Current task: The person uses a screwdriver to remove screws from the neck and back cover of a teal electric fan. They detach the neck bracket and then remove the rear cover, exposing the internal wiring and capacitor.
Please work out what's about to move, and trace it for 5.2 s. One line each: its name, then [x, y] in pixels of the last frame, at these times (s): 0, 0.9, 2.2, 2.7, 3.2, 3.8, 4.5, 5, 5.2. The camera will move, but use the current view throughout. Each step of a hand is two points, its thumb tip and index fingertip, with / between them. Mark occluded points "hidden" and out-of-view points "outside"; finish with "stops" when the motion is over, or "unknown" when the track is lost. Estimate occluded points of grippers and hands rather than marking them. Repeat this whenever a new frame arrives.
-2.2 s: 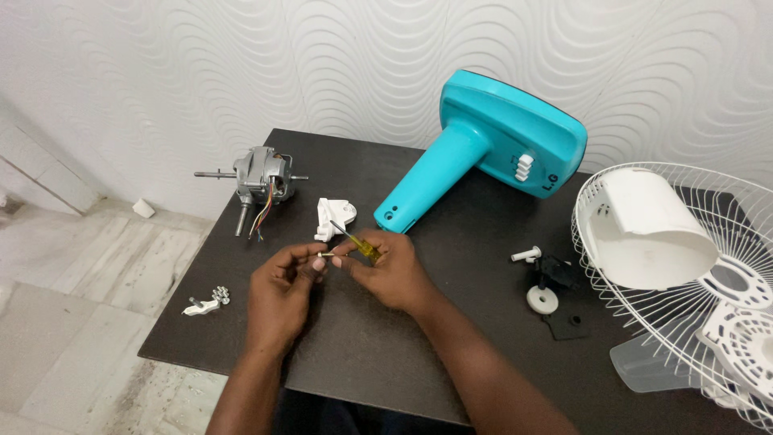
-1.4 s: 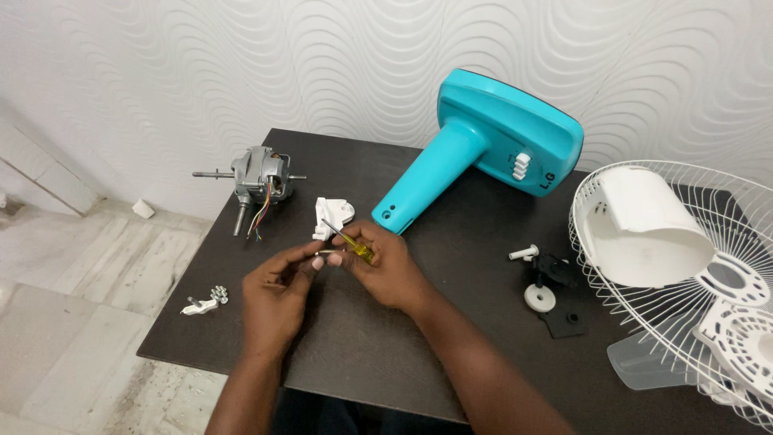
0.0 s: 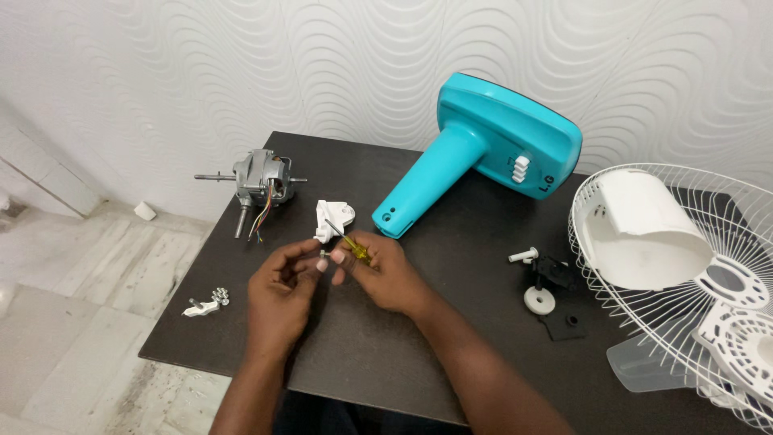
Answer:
yellow-handled screwdriver: [351, 244] [353, 244] [369, 237] [447, 197] [435, 201] [481, 204] [521, 270] [656, 356] [672, 353]
long metal bolt with nut: [326, 255] [325, 256] [240, 286] [252, 294] stops
white plastic neck bracket: [333, 219] [333, 219] [333, 219] [335, 218] [341, 205] [445, 203] [475, 256] [593, 327] [611, 337]
left hand: [321, 266]/[315, 244] [317, 263]/[311, 249] [252, 303]/[238, 294] [345, 238]/[319, 209] [338, 210]/[323, 189] [443, 227]/[439, 188] [432, 220]/[421, 173] [420, 218]/[416, 167] [417, 218]/[415, 170]
right hand: [334, 254]/[334, 263] [332, 257]/[336, 262] [344, 238]/[351, 253] [430, 188]/[424, 212] [420, 196]/[423, 221] [457, 194]/[455, 191] [492, 257]/[499, 261] [618, 327]/[633, 332] [636, 333]/[649, 339]

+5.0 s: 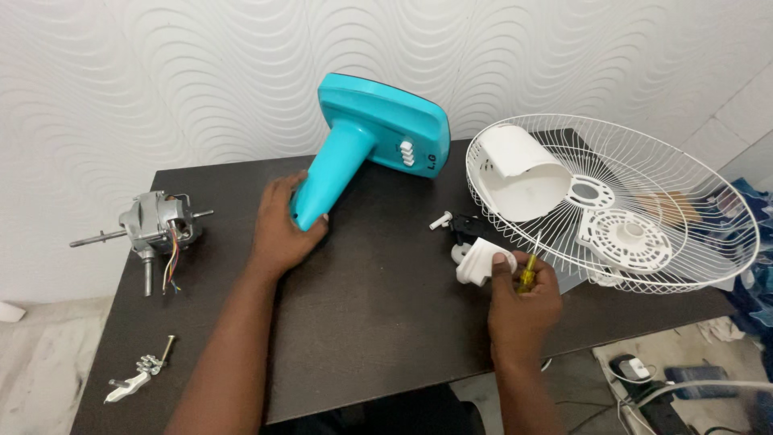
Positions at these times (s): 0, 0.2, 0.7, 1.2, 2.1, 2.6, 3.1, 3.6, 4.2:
yellow-handled screwdriver: [530, 267] [541, 261] [539, 260] [540, 263] [429, 194] [398, 220] [364, 237] [351, 239] [346, 253]
white plastic neck bracket: [483, 262] [498, 266] [496, 266] [497, 271] [486, 273] stops
teal fan base with black underside: [368, 133] [368, 136] [366, 138] [364, 139] [349, 146] [337, 160] [323, 159] [322, 174] [316, 176]
left hand: [321, 219]/[302, 172] [318, 220]/[302, 175] [319, 220]/[294, 175] [311, 220]/[285, 177] [285, 218]/[267, 173] [308, 214]/[282, 169] [339, 215]/[310, 178] [298, 208]/[292, 185] [291, 204]/[293, 188]
right hand: [500, 255]/[512, 256] [514, 256]/[525, 257] [512, 255]/[534, 266] [527, 254]/[534, 269] [396, 204]/[432, 169] [361, 226]/[389, 205] [347, 259]/[355, 235] [347, 246]/[348, 239] [336, 257]/[339, 248]

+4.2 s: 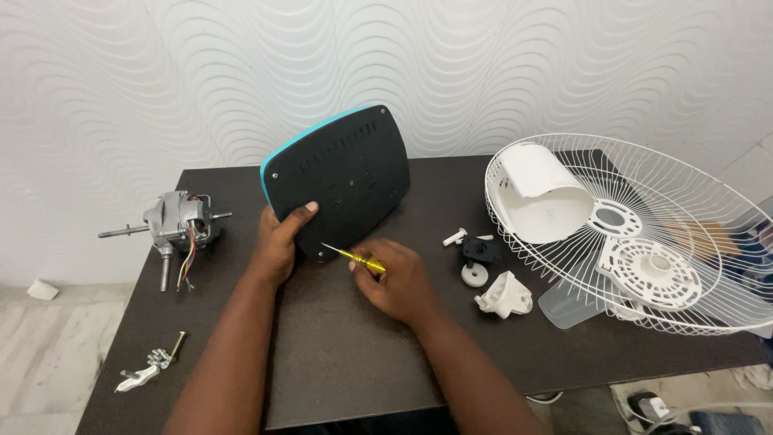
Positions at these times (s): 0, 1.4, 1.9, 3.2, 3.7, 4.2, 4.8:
yellow-handled screwdriver: [361, 260] [354, 271] [342, 264] [345, 258] [362, 264] [342, 254] [349, 265]
teal fan base with black underside: [338, 180] [334, 177] [330, 176] [333, 180] [324, 177] stops
left hand: [312, 206]/[314, 190] [310, 208]/[309, 188] [306, 207]/[309, 186] [308, 208]/[308, 185] [302, 204]/[299, 182] stops
right hand: [352, 263]/[355, 254] [337, 270]/[353, 278] [342, 265]/[354, 274] [334, 261]/[344, 273] [346, 253]/[345, 246] [344, 259]/[343, 237] [331, 266]/[340, 256]

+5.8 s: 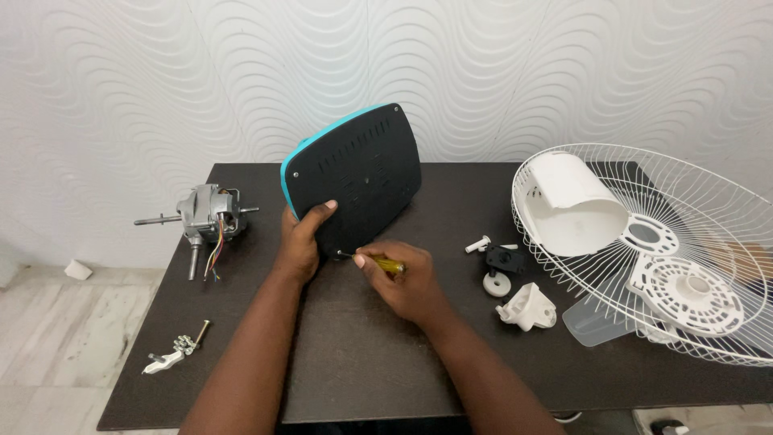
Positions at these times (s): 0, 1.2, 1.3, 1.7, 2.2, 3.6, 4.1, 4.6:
yellow-handled screwdriver: [377, 261] [376, 261] [377, 262] [379, 262] [401, 253] [368, 270] stops
teal fan base with black underside: [353, 178] [352, 178] [352, 179] [352, 179] [356, 182] [367, 183] stops
small silver screw: [339, 253] [340, 252] [339, 252] [339, 253] [343, 255] [354, 259] stops
left hand: [329, 205]/[328, 184] [329, 206]/[328, 184] [329, 205]/[328, 184] [330, 206]/[330, 183] [334, 210]/[331, 182] [350, 217]/[348, 191] stops
right hand: [357, 260]/[357, 254] [359, 266]/[361, 260] [359, 265]/[358, 262] [358, 263]/[359, 258] [373, 240]/[383, 261] [353, 269]/[363, 258] stops

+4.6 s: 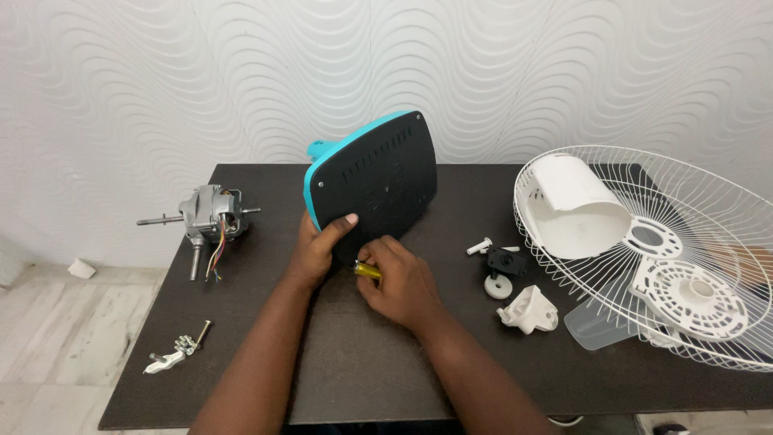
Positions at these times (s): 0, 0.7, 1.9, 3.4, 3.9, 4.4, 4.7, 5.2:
yellow-handled screwdriver: [371, 272] [371, 273] [405, 241] [423, 232] [450, 227] stops
teal fan base with black underside: [371, 186] [371, 188] [390, 195] [390, 182] [365, 180] [372, 187] stops
small silver screw: [356, 262] [355, 264] [369, 236] [363, 236] [336, 233] [332, 248] hidden hidden
left hand: [352, 219]/[350, 192] [350, 220]/[349, 191] [343, 219]/[304, 179] [366, 239]/[363, 229] [336, 230]/[336, 228] [334, 248]/[335, 250] [334, 257]/[333, 255] [291, 308]/[280, 302]
right hand: [361, 275]/[364, 257] [356, 273]/[366, 267] [372, 241]/[374, 234] [388, 228]/[395, 230] [415, 219]/[452, 203] [408, 218]/[445, 197] [408, 218]/[434, 204] [404, 217]/[428, 214]

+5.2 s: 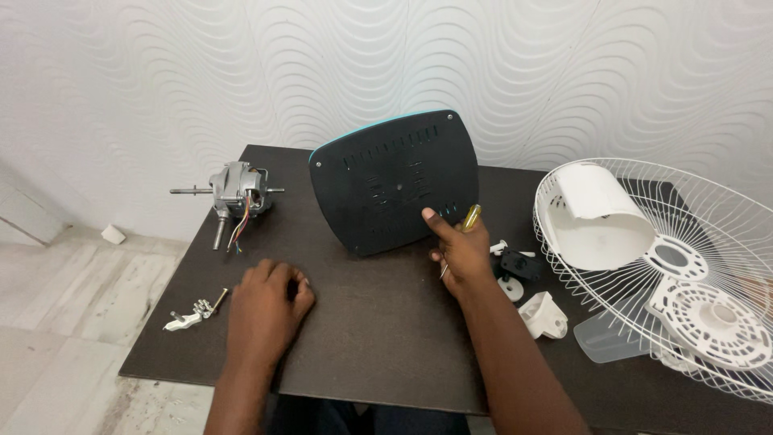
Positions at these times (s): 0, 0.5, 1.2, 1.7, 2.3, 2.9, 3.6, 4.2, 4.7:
left hand: [307, 288]/[296, 282] [260, 317]/[245, 317] [228, 330]/[221, 324] [222, 329]/[219, 327] [218, 340]/[217, 333] [222, 338]/[219, 328] [231, 338]/[219, 333] [272, 334]/[263, 334] [235, 335]/[228, 336]

